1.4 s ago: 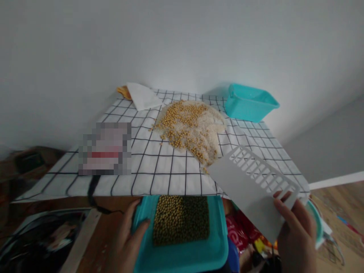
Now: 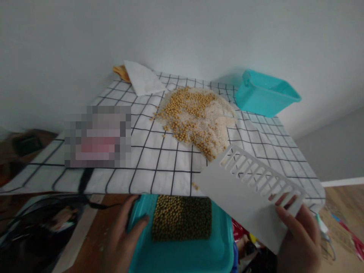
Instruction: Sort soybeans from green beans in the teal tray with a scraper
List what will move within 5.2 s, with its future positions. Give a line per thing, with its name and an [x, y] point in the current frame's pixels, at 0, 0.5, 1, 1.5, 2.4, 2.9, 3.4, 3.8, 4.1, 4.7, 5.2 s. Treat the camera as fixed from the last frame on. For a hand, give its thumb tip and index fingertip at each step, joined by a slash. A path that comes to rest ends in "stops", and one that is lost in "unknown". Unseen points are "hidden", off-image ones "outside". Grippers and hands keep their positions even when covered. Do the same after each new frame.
white slotted plastic scraper: [249, 195] [273, 184] [258, 179] [245, 182] [246, 187] [245, 189] [245, 191] [245, 185] [245, 182] [245, 186] [242, 182]
right hand: [279, 206]/[277, 208] [294, 200]/[296, 200] [280, 193]/[278, 195] [268, 197]/[269, 196] [270, 202]/[272, 202] [269, 206]/[273, 206] [270, 204]/[270, 205] [267, 197]/[270, 196] [266, 195]/[267, 194] [267, 199]/[269, 202] [263, 195]/[265, 198]

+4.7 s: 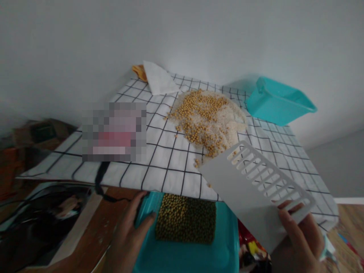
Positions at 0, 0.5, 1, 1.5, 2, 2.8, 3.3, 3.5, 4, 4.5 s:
white slotted plastic scraper: [255, 193] [252, 188] [249, 185] [247, 190] [243, 186] [256, 191] [256, 185] [252, 180] stops
right hand: [279, 209]/[280, 212] [275, 204]/[276, 207] [272, 203]/[272, 205] [272, 206]/[272, 209] [266, 203]/[265, 208] [281, 210]/[281, 218] [275, 201]/[277, 206] [273, 198]/[274, 202] [272, 202]/[274, 204] [268, 200]/[270, 203]

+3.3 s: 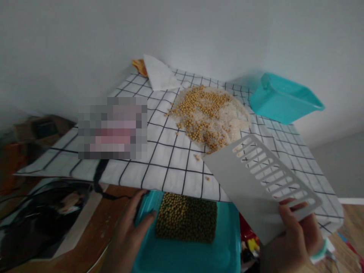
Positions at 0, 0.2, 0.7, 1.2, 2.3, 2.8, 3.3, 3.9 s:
white slotted plastic scraper: [259, 185] [255, 180] [256, 183] [253, 182] [257, 183] [238, 176] [251, 216] [293, 207]
teal tray of sorted beans: [187, 232] [186, 232] [186, 232] [186, 235] [187, 239] [187, 242] [181, 244] [178, 243]
left hand: [148, 203]/[148, 189] [149, 204]/[147, 189] [149, 205]/[147, 189] [148, 210]/[147, 192] [148, 216]/[147, 199] [149, 220]/[149, 200] [141, 223]/[139, 202] [136, 229]/[138, 205]
right hand: [280, 203]/[281, 207] [277, 199]/[278, 203] [277, 203]/[279, 206] [272, 201]/[275, 204] [278, 201]/[279, 207] [259, 198]/[258, 199] [283, 230]/[280, 221] [320, 246]/[319, 240]

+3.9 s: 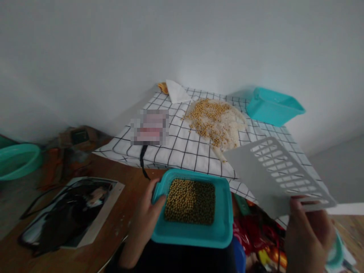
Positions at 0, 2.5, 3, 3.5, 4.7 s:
white slotted plastic scraper: [274, 177] [224, 126] [238, 116] [244, 122] [233, 122]
teal tray of sorted beans: [191, 207] [202, 195] [201, 198] [206, 198] [206, 197]
left hand: [163, 192]/[162, 180] [164, 190]/[176, 173] [171, 181]/[178, 149] [177, 181]/[178, 149] [177, 185]/[176, 152]
right hand: [290, 198]/[292, 198] [244, 131]/[237, 133] [258, 123]/[247, 124] [261, 119]/[256, 116] [251, 122]/[244, 125]

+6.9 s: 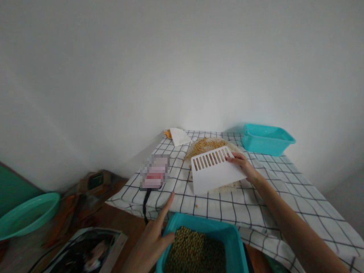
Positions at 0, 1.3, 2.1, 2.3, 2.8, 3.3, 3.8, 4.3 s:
white slotted plastic scraper: [216, 169] [219, 159] [213, 165] [213, 164] [214, 164] [210, 168] [215, 164] [220, 153]
right hand: [226, 160]/[223, 163] [231, 154]/[227, 154] [224, 158]/[222, 161] [224, 158]/[222, 160] [224, 159]/[223, 161] [222, 163]/[218, 165] [228, 157]/[225, 158] [233, 152]/[231, 151]

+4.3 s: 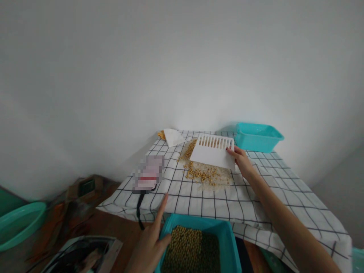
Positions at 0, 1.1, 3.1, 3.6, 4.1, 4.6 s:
white slotted plastic scraper: [214, 151] [205, 163] [213, 167] [232, 175] [235, 187] [233, 187]
right hand: [227, 149]/[224, 149] [218, 158]/[216, 160] [223, 156]/[220, 159] [246, 171]/[242, 173] [251, 187]/[246, 184] [250, 191]/[245, 191]

